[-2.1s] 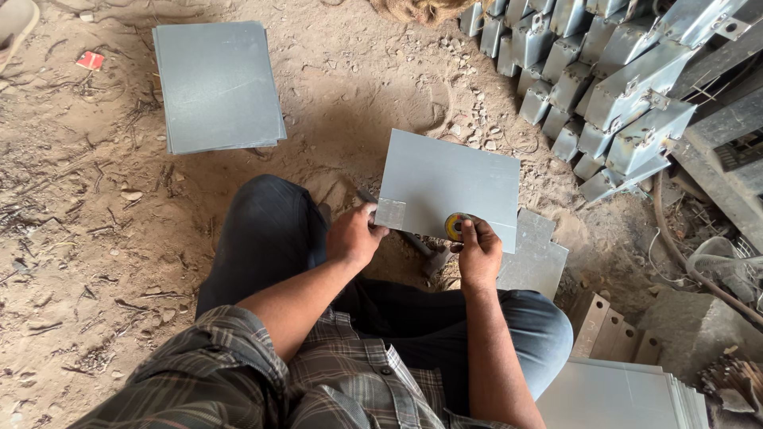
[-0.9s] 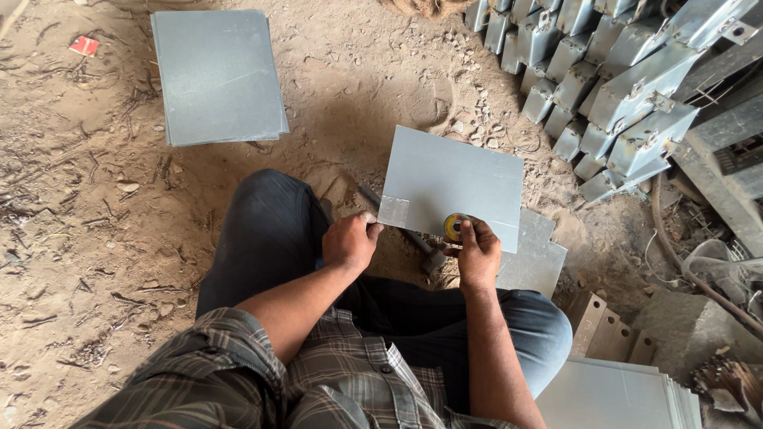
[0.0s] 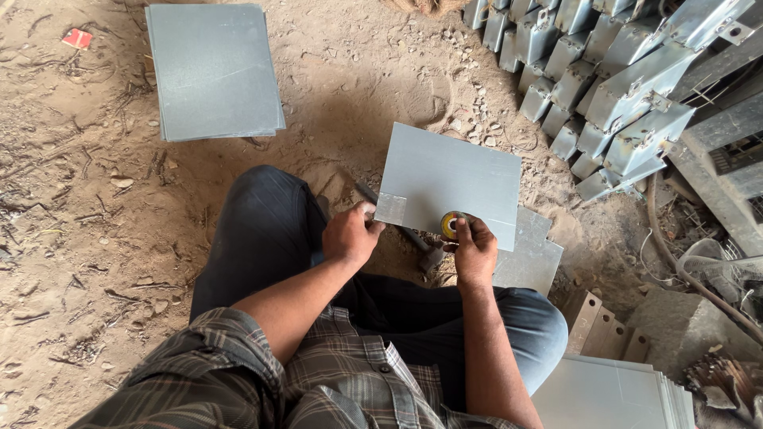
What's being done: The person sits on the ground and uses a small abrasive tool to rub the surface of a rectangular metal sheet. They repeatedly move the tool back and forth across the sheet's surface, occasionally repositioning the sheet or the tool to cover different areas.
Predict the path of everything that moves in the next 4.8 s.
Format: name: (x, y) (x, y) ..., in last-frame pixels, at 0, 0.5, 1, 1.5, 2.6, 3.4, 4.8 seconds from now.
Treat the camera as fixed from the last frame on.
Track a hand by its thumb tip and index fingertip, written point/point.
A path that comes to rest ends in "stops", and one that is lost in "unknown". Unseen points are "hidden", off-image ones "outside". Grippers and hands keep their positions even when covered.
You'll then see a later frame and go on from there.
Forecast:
rectangular metal sheet: (449, 185) (451, 185) (451, 186) (452, 186) (446, 169) (444, 174) (445, 180)
small yellow abrasive disc: (454, 225) (456, 226) (455, 225) (443, 226) (415, 192) (411, 212) (414, 225)
left hand: (382, 224)/(372, 212) (386, 225)/(376, 195) (388, 225)/(378, 200) (397, 220)/(388, 216) (398, 198)/(407, 198) (396, 205)/(405, 206) (398, 208)/(404, 209)
right hand: (461, 219)/(455, 216) (462, 219)/(455, 217) (462, 220)/(456, 217) (437, 228)/(441, 217) (411, 187)/(420, 176) (408, 210)/(417, 197) (406, 239)/(421, 212)

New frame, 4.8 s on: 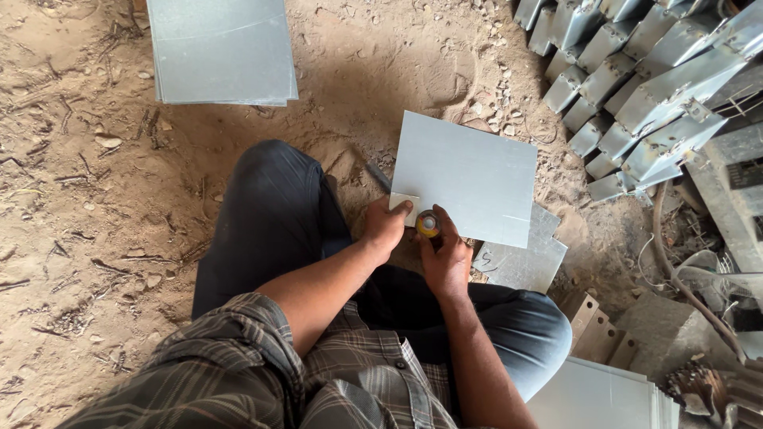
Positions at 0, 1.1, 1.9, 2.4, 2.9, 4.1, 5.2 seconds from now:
small yellow abrasive disc: (429, 223) (421, 218) (420, 222) (414, 220) (416, 222) (412, 222) (433, 217)
right hand: (420, 237)/(437, 209) (419, 224)/(426, 198) (415, 225)/(427, 200) (410, 227)/(419, 200) (416, 227)/(419, 203) (410, 220)/(414, 201) (431, 215)/(438, 209)

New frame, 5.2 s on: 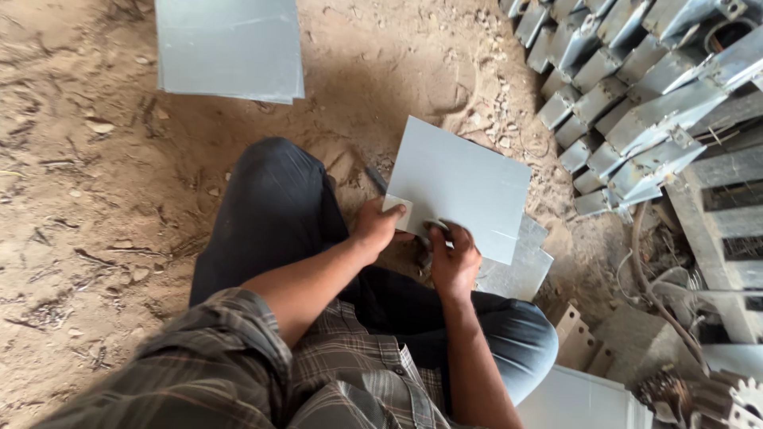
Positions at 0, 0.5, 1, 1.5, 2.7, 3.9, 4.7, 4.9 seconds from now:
rectangular metal sheet: (458, 189) (456, 204) (454, 200) (452, 202) (451, 200) (454, 203) stops
small yellow abrasive disc: (438, 229) (417, 209) (407, 202) (394, 200) (399, 199) (386, 196) (435, 215) (424, 214)
right hand: (436, 227)/(443, 221) (417, 214)/(424, 207) (407, 204)/(402, 196) (392, 202)/(393, 195) (395, 201)/(398, 196) (386, 199)/(387, 194) (427, 213)/(433, 211) (421, 213)/(434, 201)

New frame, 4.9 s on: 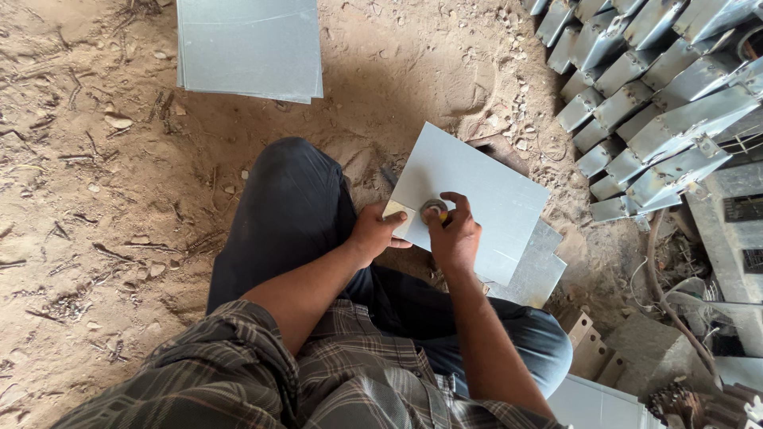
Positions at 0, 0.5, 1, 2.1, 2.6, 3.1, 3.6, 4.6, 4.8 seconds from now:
small yellow abrasive disc: (434, 212) (425, 227) (419, 248) (420, 203) (416, 197) (448, 218) (422, 224) (456, 261) (482, 258)
small square metal template: (398, 218) (396, 218) (398, 220) (399, 218) (397, 215) (399, 216) (398, 218) (402, 238) (419, 261)
left hand: (404, 213)/(409, 210) (404, 213)/(409, 210) (408, 215)/(410, 216) (404, 212)/(409, 209) (404, 212)/(409, 209) (405, 212)/(407, 207) (401, 215)/(407, 212) (412, 259)/(415, 250) (420, 277)/(422, 274)
right hand: (431, 212)/(444, 199) (421, 226)/(428, 216) (411, 247)/(418, 235) (427, 203)/(422, 190) (417, 198)/(413, 185) (446, 221)/(452, 203) (417, 222)/(428, 216) (467, 260)/(467, 258) (492, 256)/(489, 255)

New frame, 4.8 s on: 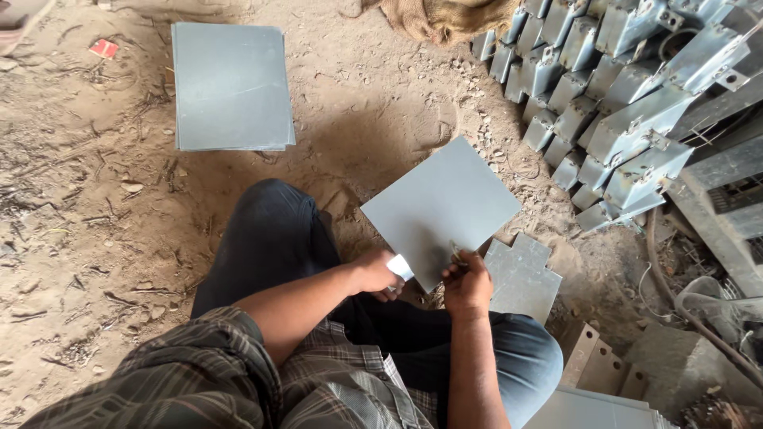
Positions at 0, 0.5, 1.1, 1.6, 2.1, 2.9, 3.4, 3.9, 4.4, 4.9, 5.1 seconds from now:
rectangular metal sheet: (440, 211) (442, 209) (442, 196) (436, 195) (439, 197) (434, 189) stops
small yellow abrasive disc: (458, 256) (452, 270) (459, 253) (458, 257) (455, 263) (467, 254) (484, 253) (467, 253) (462, 257) stops
small square metal template: (399, 267) (380, 206) (368, 214) (366, 218) (375, 218) (386, 228) stops
left hand: (401, 282)/(405, 280) (387, 210)/(372, 198) (378, 213)/(370, 211) (377, 215)/(374, 217) (371, 215)/(371, 215) (375, 221)/(372, 227) (384, 253)/(376, 218) (381, 245)/(371, 229) (380, 245)/(371, 227) (375, 244)/(373, 219) (375, 244)/(373, 220)
right hand: (466, 253)/(464, 252) (460, 263)/(456, 263) (468, 252)/(465, 251) (468, 253)/(466, 253) (463, 258)/(461, 257) (475, 249)/(471, 244) (494, 253)/(494, 241) (477, 254)/(476, 241) (472, 257)/(470, 245) (468, 260)/(465, 249) (467, 260)/(464, 250)

